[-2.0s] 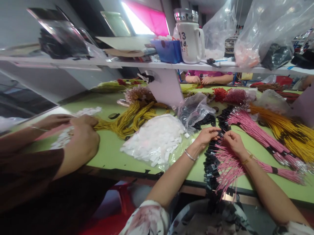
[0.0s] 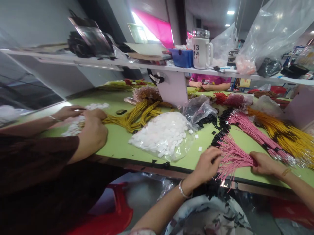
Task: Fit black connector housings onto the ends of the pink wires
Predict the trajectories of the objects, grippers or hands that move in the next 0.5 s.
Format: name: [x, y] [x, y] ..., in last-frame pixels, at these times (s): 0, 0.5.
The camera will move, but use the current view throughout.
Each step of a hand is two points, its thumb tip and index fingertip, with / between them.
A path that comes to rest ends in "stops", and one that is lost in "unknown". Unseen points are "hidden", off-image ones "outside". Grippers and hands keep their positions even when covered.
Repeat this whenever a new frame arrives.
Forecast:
pink wire bundle with black connectors: [236, 159] [240, 146]
left hand: [221, 157]/[226, 155] [261, 201]/[256, 168]
right hand: [254, 167]/[252, 162] [265, 155]/[256, 143]

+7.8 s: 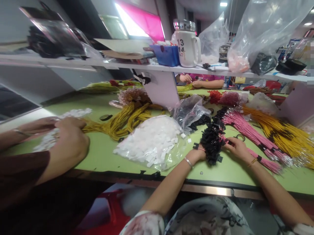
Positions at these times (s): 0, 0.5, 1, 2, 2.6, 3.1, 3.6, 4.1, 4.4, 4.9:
pink wire bundle with black connectors: hidden [221, 142] [218, 140] [221, 144] [221, 144] [218, 147] [220, 149] [219, 152] [221, 145] [225, 141]

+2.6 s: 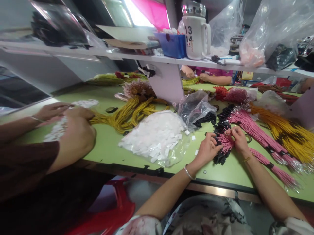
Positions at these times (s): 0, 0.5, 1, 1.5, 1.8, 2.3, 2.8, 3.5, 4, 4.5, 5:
pink wire bundle with black connectors: [226, 144] [223, 146] [225, 148] [224, 152] [227, 144] [231, 141] [228, 160] [228, 153] stops
left hand: [221, 145]/[216, 135] [215, 141]/[216, 133] [218, 150]/[219, 147] [218, 152]/[220, 149] [221, 146]/[218, 133] [234, 172]/[239, 159] [224, 140]/[226, 134] [217, 145]/[221, 141] [215, 129]/[216, 128] [222, 133]/[224, 127] [222, 139]/[224, 135]
right hand: [231, 129]/[232, 132] [222, 138]/[221, 138] [225, 136]/[225, 138] [220, 141]/[221, 144] [227, 133]/[226, 136] [247, 124]/[248, 129] [227, 160]/[228, 163] [227, 138]/[229, 142] stops

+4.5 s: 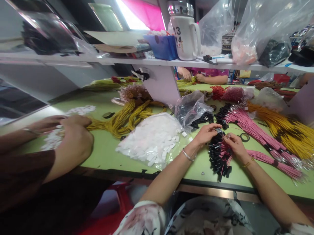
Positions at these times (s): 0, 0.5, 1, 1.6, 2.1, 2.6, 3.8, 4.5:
black connector housing: [219, 130] [219, 136] [218, 141] [218, 141] [219, 137] hidden hidden hidden
left hand: [218, 133]/[221, 127] [218, 140]/[221, 135] [217, 142]/[221, 139] [218, 142]/[221, 140] [218, 138]/[221, 136] [210, 131]/[211, 129] [223, 140]/[222, 134] [220, 141]/[224, 140]

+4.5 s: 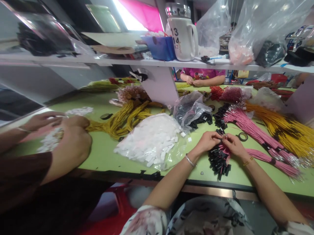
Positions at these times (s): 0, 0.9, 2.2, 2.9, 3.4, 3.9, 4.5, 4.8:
black connector housing: hidden [211, 122] [218, 138] [219, 139] hidden hidden hidden hidden
left hand: [219, 141]/[223, 139] [211, 125]/[213, 121] [218, 139]/[219, 136] [219, 140]/[219, 137] [204, 124]/[206, 121] [203, 123]/[205, 120] [219, 135]/[219, 133] [218, 138]/[219, 134]

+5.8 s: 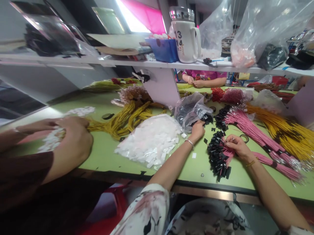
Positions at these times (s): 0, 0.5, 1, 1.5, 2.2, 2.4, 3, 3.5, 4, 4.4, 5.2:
black connector housing: hidden hidden [220, 132] [220, 138] [220, 140] hidden hidden hidden hidden hidden hidden
black connector housing: hidden hidden hidden hidden hidden hidden [211, 125] [220, 135] [221, 138] stops
left hand: [203, 127]/[206, 124] [202, 130]/[205, 127] [222, 133]/[223, 129] [221, 141]/[223, 136] [219, 142]/[223, 140] [208, 128]/[209, 127] [210, 126]/[212, 125] [221, 139]/[220, 132] [220, 140]/[221, 135] stops

